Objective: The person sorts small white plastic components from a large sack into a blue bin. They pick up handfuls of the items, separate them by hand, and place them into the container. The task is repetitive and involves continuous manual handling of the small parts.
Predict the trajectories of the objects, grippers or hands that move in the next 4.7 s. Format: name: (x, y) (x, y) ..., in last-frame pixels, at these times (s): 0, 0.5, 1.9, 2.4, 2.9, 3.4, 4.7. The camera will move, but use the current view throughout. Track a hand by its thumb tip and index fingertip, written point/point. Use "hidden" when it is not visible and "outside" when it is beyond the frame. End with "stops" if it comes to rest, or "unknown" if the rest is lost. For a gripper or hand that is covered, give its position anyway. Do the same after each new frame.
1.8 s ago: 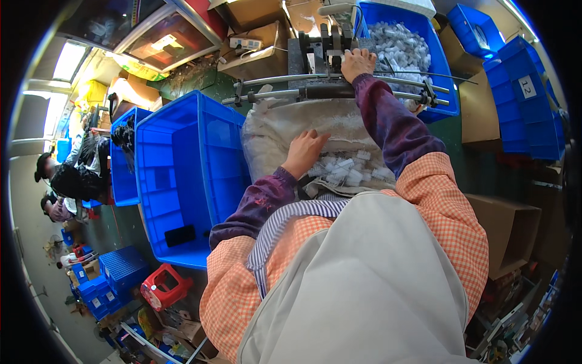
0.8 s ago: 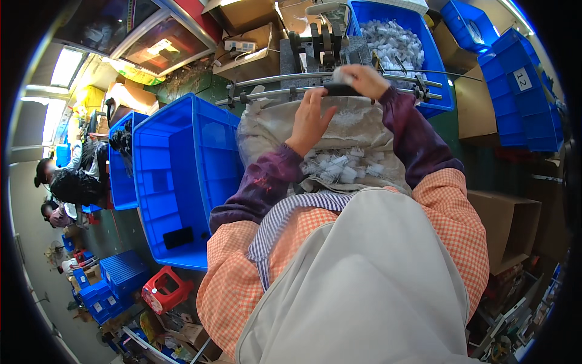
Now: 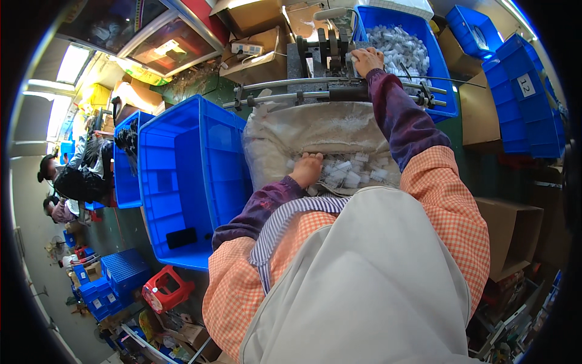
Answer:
small white plastic component: hidden hidden (356, 66) (350, 58) (350, 58) (341, 62) hidden
left hand: (320, 167)/(320, 159) (317, 165)/(322, 157) (333, 140)/(326, 127) (315, 176)/(316, 168) (314, 169)/(315, 164) (311, 142)/(310, 140) (359, 157)/(358, 142)
right hand: (355, 58)/(353, 55) (354, 63)/(360, 60) (357, 69)/(355, 67) (355, 59)/(352, 55) (354, 58)/(354, 55) (346, 63)/(351, 60) (362, 64)/(360, 60)

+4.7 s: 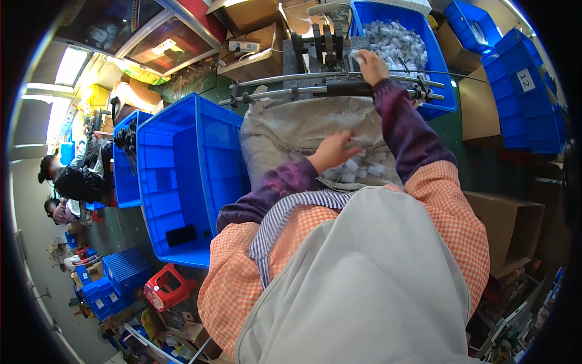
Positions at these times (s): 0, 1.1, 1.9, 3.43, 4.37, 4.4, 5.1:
small white plastic component: (357, 57) (345, 52) (331, 57) hidden hidden hidden hidden
small white plastic component: hidden (323, 121) (308, 129) (346, 54) (346, 52) (347, 52) (331, 57)
left hand: (356, 152)/(354, 137) (316, 133)/(313, 123) (301, 116)/(304, 110) (315, 127)/(320, 121) (316, 120)/(317, 116) (315, 120)/(317, 116) (319, 110)/(318, 106)
right hand: (356, 58)/(354, 54) (351, 53)/(350, 50) (341, 58)/(345, 55) (351, 55)/(350, 51) (351, 53)/(353, 51) (353, 53)/(355, 51) (340, 57)/(343, 54)

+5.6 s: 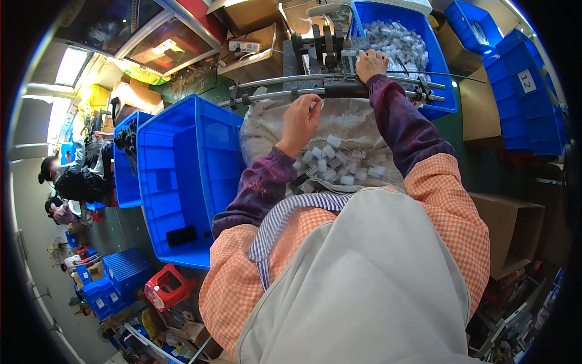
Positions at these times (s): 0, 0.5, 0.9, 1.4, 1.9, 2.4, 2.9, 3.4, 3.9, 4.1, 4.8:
small white plastic component: (317, 105) (318, 106) (338, 96) (348, 54) (348, 54) (350, 53) (331, 56) hidden hidden hidden hidden
small white plastic component: hidden hidden hidden (305, 135) (312, 131) (318, 126) (325, 121) (336, 112) (351, 78) (351, 54) (348, 53)
left hand: (319, 104)/(317, 100) (314, 102)/(313, 100) (328, 98)/(328, 95) (333, 153)/(338, 144) (324, 136)/(328, 129) (318, 129)/(320, 120) (322, 123)/(320, 117) (330, 114)/(329, 107) (343, 112)/(338, 97) (330, 152)/(331, 141) (319, 139)/(320, 130)
right hand: (359, 60)/(362, 56) (372, 53)/(372, 51) (355, 84)/(348, 74) (355, 55)/(354, 53) (354, 55)/(354, 53) (358, 58)/(362, 55) (340, 58)/(343, 55) (381, 50)/(382, 47) (355, 78)/(349, 75) (357, 55)/(355, 53) (354, 54)/(353, 50)

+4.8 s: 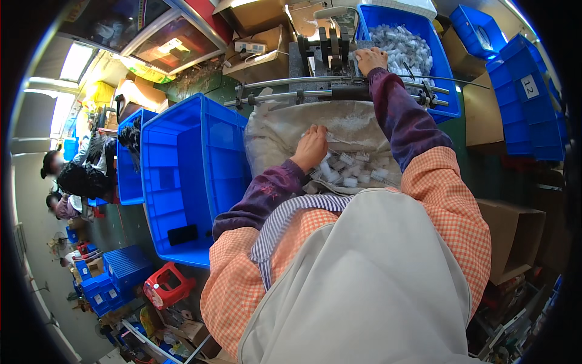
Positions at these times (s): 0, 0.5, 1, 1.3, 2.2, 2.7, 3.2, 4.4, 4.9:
small white plastic component: (352, 56) (338, 59) hidden hidden hidden hidden hidden hidden hidden
small white plastic component: (328, 136) (331, 131) (335, 124) (348, 116) (351, 58) (351, 57) (354, 57) hidden hidden
small white plastic component: (304, 136) (304, 136) hidden hidden hidden hidden (310, 135) (347, 104) (354, 57)
left hand: (323, 141)/(324, 132) (332, 137)/(331, 131) (333, 130)/(335, 122) (342, 119)/(342, 111) (314, 145)/(315, 142) (311, 134)/(316, 129) (306, 135)/(310, 127) (338, 104)/(338, 100) (328, 167)/(333, 153)
right hand: (358, 57)/(358, 54) (346, 62)/(350, 58) (366, 61)/(366, 59) (394, 51)/(396, 48) (356, 58)/(355, 55) (356, 57)/(354, 55) (361, 61)/(365, 59) (369, 81)/(365, 71) (360, 59)/(359, 56)

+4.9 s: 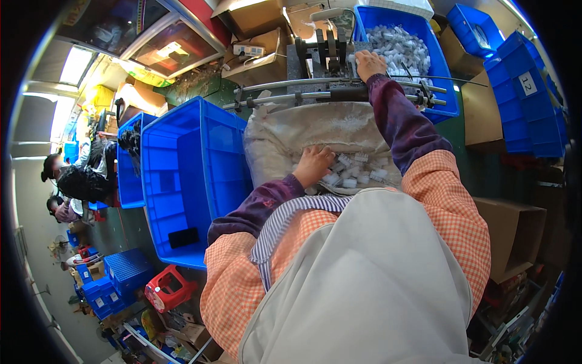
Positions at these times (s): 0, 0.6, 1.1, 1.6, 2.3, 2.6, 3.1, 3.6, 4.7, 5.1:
small white plastic component: (352, 58) (353, 57) (330, 58) hidden hidden hidden hidden hidden hidden hidden
small white plastic component: hidden hidden hidden (315, 125) (352, 82) (351, 58) (350, 57) (352, 57) hidden hidden
small white plastic component: hidden hidden hidden hidden hidden hidden hidden hidden (336, 114) (350, 72)
left hand: (328, 168)/(332, 154) (321, 158)/(321, 152) (316, 137)/(318, 134) (308, 120)/(309, 113) (330, 116)/(321, 109) (315, 161)/(304, 154) (310, 150)/(308, 146) (315, 136)/(310, 128) (328, 117)/(331, 112) (336, 132)/(335, 118)
right hand: (358, 60)/(357, 57) (359, 58)/(361, 56) (340, 63)/(344, 60) (366, 62)/(367, 59) (352, 83)/(349, 80) (357, 58)/(354, 54) (351, 58)/(352, 55) (359, 63)/(364, 59) (393, 53)/(394, 50) (354, 74)/(350, 70)

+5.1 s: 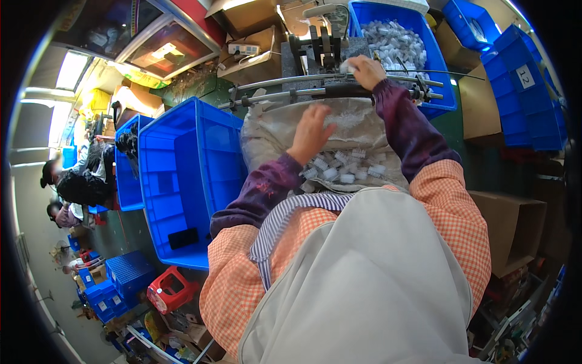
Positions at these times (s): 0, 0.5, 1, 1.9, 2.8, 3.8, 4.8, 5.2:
small white plastic component: (346, 67) (346, 54) (348, 53) hidden hidden hidden hidden hidden
small white plastic component: hidden hidden hidden hidden (346, 52) (329, 57) hidden hidden
small white plastic component: hidden hidden hidden hidden hidden hidden (344, 121) (349, 61)
left hand: (333, 128)/(331, 114) (321, 176)/(320, 167) (315, 156)/(317, 148) (321, 115)/(319, 110) (323, 165)/(314, 156) (319, 143)/(319, 141) (334, 134)/(337, 125) (335, 154)/(329, 145)
right hand: (350, 69)/(346, 65) (350, 55)/(350, 50) (356, 58)/(361, 56) (368, 52)/(371, 50) (351, 54)/(351, 51) (338, 59)/(342, 55) (358, 90)/(355, 77) (353, 66)/(351, 62)

